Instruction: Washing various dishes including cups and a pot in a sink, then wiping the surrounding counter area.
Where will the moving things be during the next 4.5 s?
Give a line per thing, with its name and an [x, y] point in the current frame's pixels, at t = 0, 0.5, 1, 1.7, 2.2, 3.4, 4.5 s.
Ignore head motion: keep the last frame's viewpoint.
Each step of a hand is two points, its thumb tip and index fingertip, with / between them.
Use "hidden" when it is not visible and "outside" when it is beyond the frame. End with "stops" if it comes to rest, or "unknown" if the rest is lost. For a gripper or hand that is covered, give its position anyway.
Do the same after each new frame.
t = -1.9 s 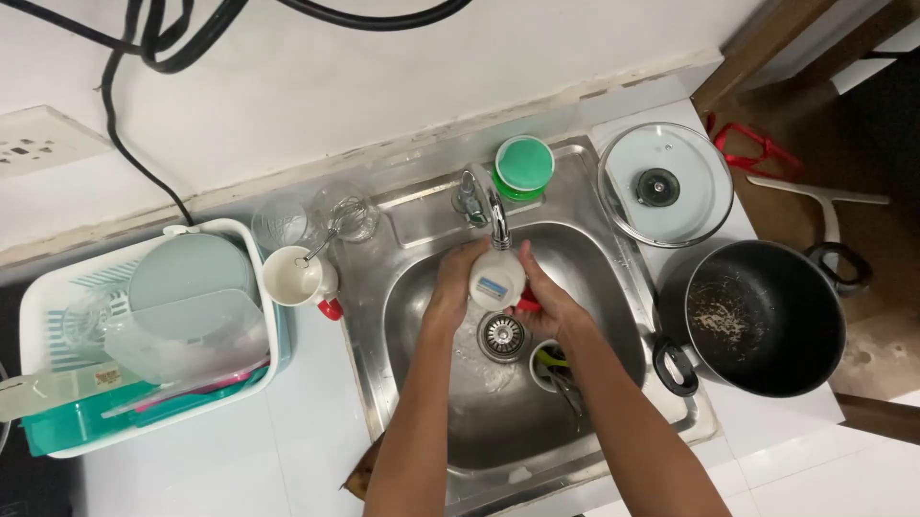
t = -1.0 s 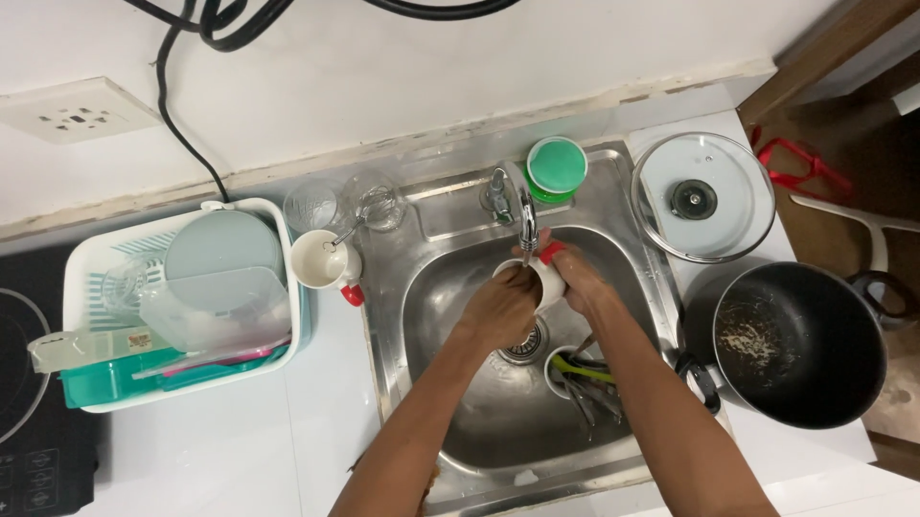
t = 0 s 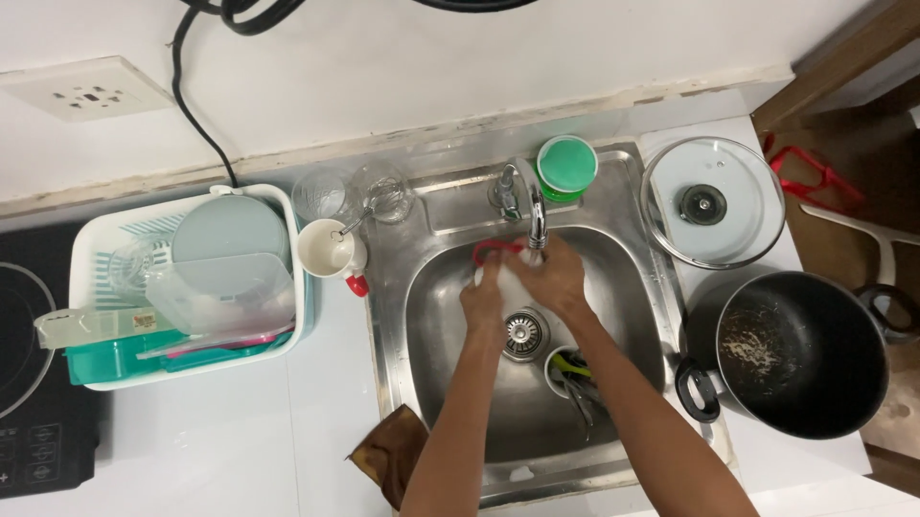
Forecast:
white mug with red handle: [506, 280] [514, 266] [515, 250] [519, 261] [537, 272] [496, 314] [389, 246]
bunch of metal cutlery with a green spoon: [584, 385] [584, 385] [584, 385] [584, 385] [603, 377] [597, 360] [540, 307]
left hand: [500, 250]/[505, 270] [502, 242]/[508, 256] [554, 275]/[537, 265] [559, 281]/[542, 255] [508, 244]/[514, 261] [503, 295]/[489, 293] [426, 268]/[407, 260]
right hand: [504, 257]/[515, 244] [526, 264]/[544, 242] [546, 318]/[551, 298] [568, 419]/[553, 333] [591, 389]/[562, 331] [638, 363]/[641, 364] [519, 286]/[518, 300]

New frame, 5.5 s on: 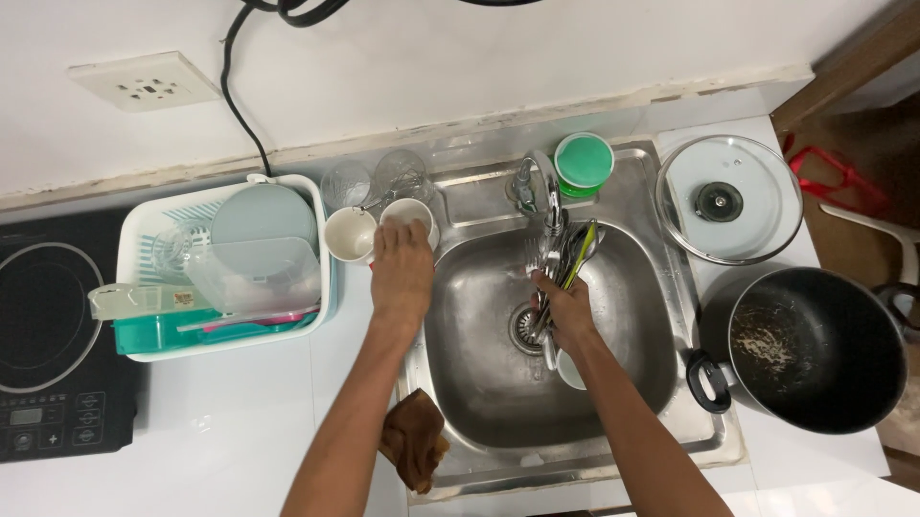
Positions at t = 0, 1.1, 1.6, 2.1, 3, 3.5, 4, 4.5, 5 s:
bunch of metal cutlery with a green spoon: [558, 280] [568, 298] [582, 295] [590, 294] [582, 287] [576, 286] [564, 279] [575, 286] [569, 277]
left hand: [411, 257]/[414, 229] [560, 247]/[543, 274] [559, 256]/[551, 255] [559, 258]/[548, 258] [541, 247]/[545, 240] [565, 256]/[553, 254] [550, 250]/[547, 260] [563, 247]/[557, 241] [536, 246]/[533, 256]
right hand: [533, 273]/[536, 285] [545, 290]/[538, 313] [551, 289]/[550, 304] [563, 282]/[563, 289] [558, 278]/[550, 290] [550, 283]/[548, 296] [544, 272]/[541, 305] [552, 280]/[547, 303] [553, 269]/[541, 283]

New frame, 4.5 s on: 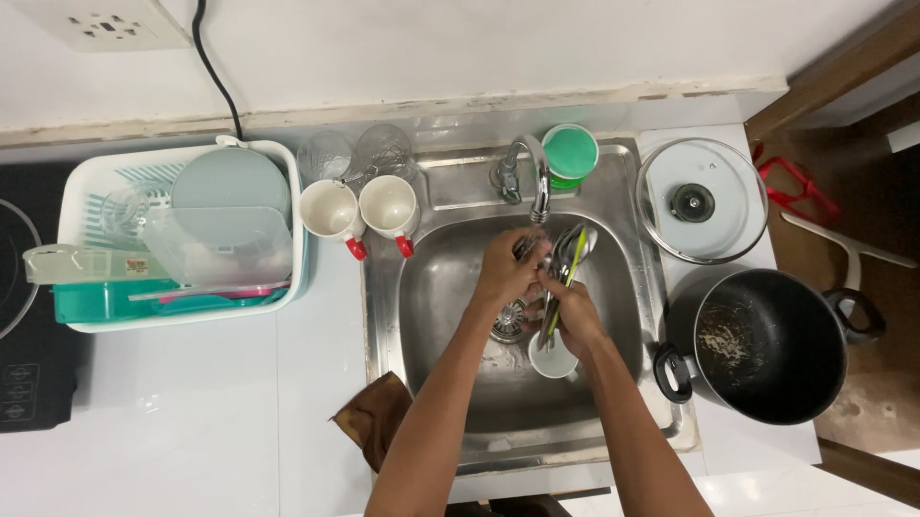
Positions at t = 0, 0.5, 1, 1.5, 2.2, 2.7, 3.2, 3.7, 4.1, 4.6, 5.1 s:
bunch of metal cutlery with a green spoon: [556, 274] [550, 266] [546, 264] [548, 252] [552, 267] [548, 269] [555, 268] [543, 271] [541, 265] [528, 257] [524, 244]
left hand: [546, 235]/[540, 229] [520, 232]/[516, 243] [531, 237]/[526, 235] [544, 234]/[537, 232] [547, 231]/[542, 225] [529, 252]/[526, 251] [540, 226]/[535, 238] [537, 242]/[532, 239] [531, 241]/[524, 227] [510, 217]/[511, 226] [485, 228]/[487, 221]
right hand: [534, 268]/[527, 290] [534, 257]/[522, 270] [527, 264]/[531, 293] [534, 250]/[533, 280] [535, 264]/[528, 283] [539, 260]/[537, 285] [552, 251]/[544, 261] [530, 270]/[525, 280] [532, 249]/[529, 272] [528, 234]/[519, 248] [523, 242]/[521, 239]

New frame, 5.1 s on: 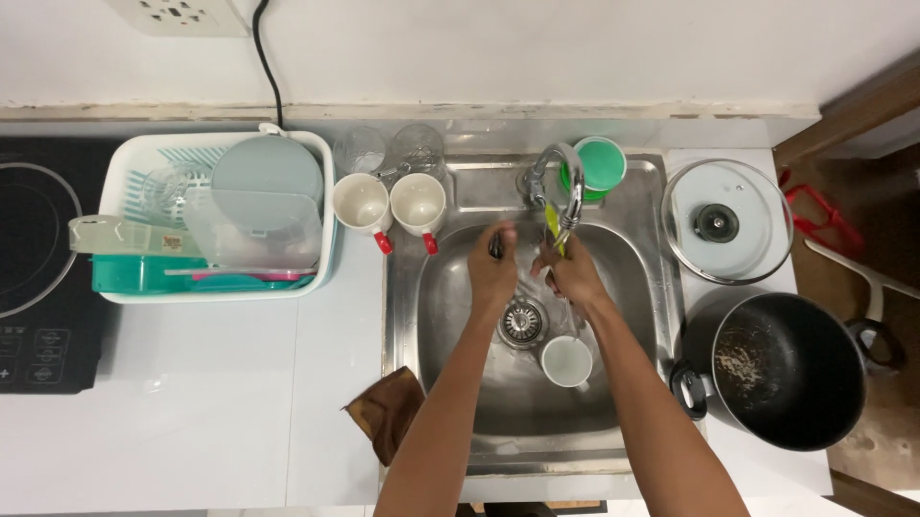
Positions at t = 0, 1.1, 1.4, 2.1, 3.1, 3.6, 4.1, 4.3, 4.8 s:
bunch of metal cutlery with a green spoon: [546, 250] [560, 267] [563, 264] [531, 270] [560, 266] [542, 258] [533, 238] [545, 245] [540, 270]
left hand: [509, 231]/[511, 224] [553, 231]/[552, 229] [554, 246]/[555, 228] [535, 223]/[524, 232] [562, 244]/[560, 249] [539, 211]/[540, 221] [544, 209]/[528, 203] [563, 226]/[543, 212] [547, 228]/[536, 237]
right hand: [545, 247]/[543, 245] [538, 253]/[541, 264] [556, 255]/[558, 255] [540, 235]/[537, 237] [561, 246]/[565, 270] [559, 240]/[544, 264] [545, 238]/[543, 255] [556, 247]/[549, 251] [549, 242]/[535, 269]

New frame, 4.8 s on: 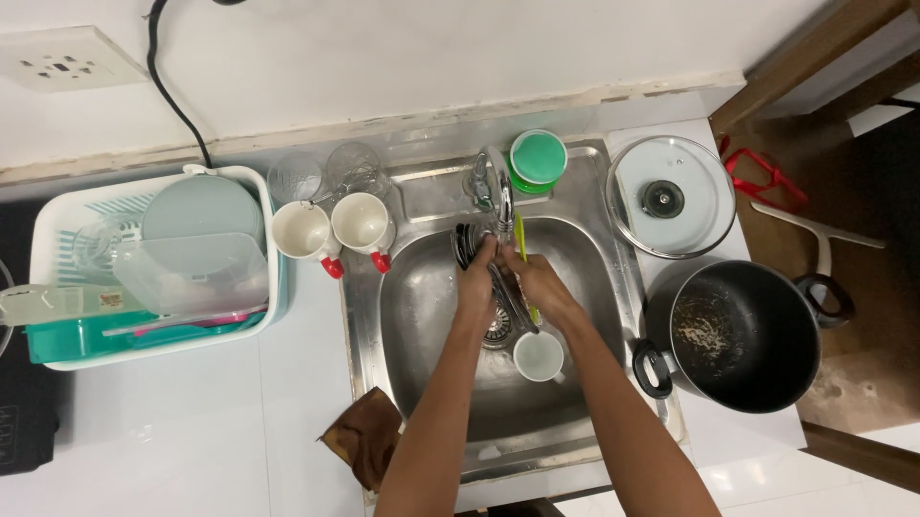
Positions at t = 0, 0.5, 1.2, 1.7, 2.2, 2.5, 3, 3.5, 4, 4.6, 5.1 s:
bunch of metal cutlery with a green spoon: [496, 271] [469, 267] [479, 259] [467, 272] [444, 251] [435, 250] [467, 257] [490, 257] [479, 254] [455, 242] [478, 236]
left hand: [496, 229]/[490, 238] [459, 230]/[473, 256] [485, 228]/[488, 237] [469, 236]/[468, 255] [455, 209]/[443, 232] [441, 207]/[437, 227] [478, 227]/[473, 220] [469, 229]/[490, 216] [488, 226]/[497, 226] [444, 211]/[461, 228] [464, 202]/[482, 224]
right hand: [499, 243]/[492, 271] [503, 258]/[489, 274] [519, 253]/[515, 267] [508, 265]/[510, 257] [508, 277]/[512, 268] [507, 277]/[509, 264] [525, 275]/[526, 261] [540, 285]/[547, 269] [503, 310]/[511, 239] [489, 273]/[500, 250] [515, 267]/[521, 247]

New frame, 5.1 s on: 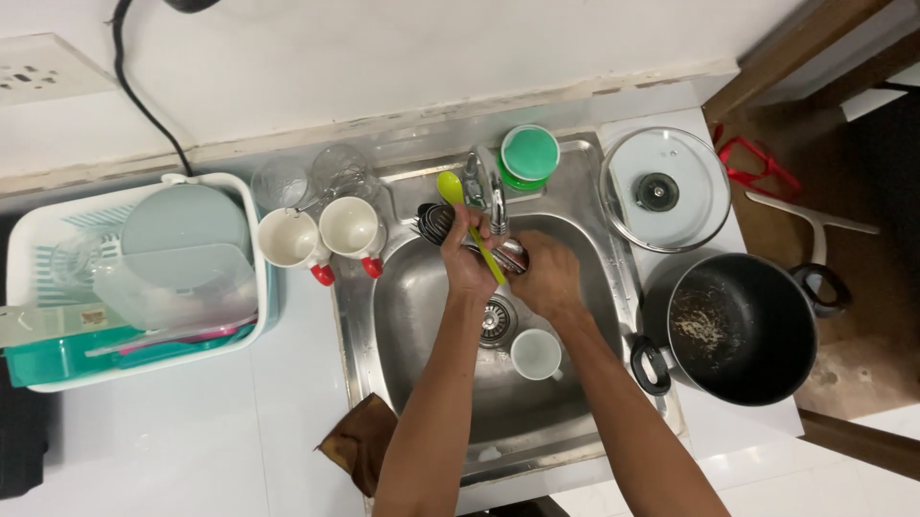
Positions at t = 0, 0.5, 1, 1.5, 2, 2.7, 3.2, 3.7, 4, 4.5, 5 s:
bunch of metal cutlery with a green spoon: [469, 237] [480, 231] [453, 225] [464, 247] [470, 273] [432, 331] [335, 273] [197, 191] [222, 179] [244, 179] [236, 178]
left hand: [452, 203]/[472, 225] [468, 197]/[488, 221] [463, 196]/[482, 202] [504, 235]/[498, 241] [521, 271]/[513, 270] [448, 309]/[453, 350] [369, 266]/[354, 286] [209, 194]/[217, 208] [238, 189]/[240, 198] [256, 185]/[254, 187] [220, 206]/[240, 159]
right hand: [508, 266]/[513, 246] [521, 267]/[529, 250] [491, 255]/[500, 244] [475, 307]/[473, 268] [477, 305]/[470, 279] [517, 393]/[520, 318] [515, 376]/[522, 331] stops

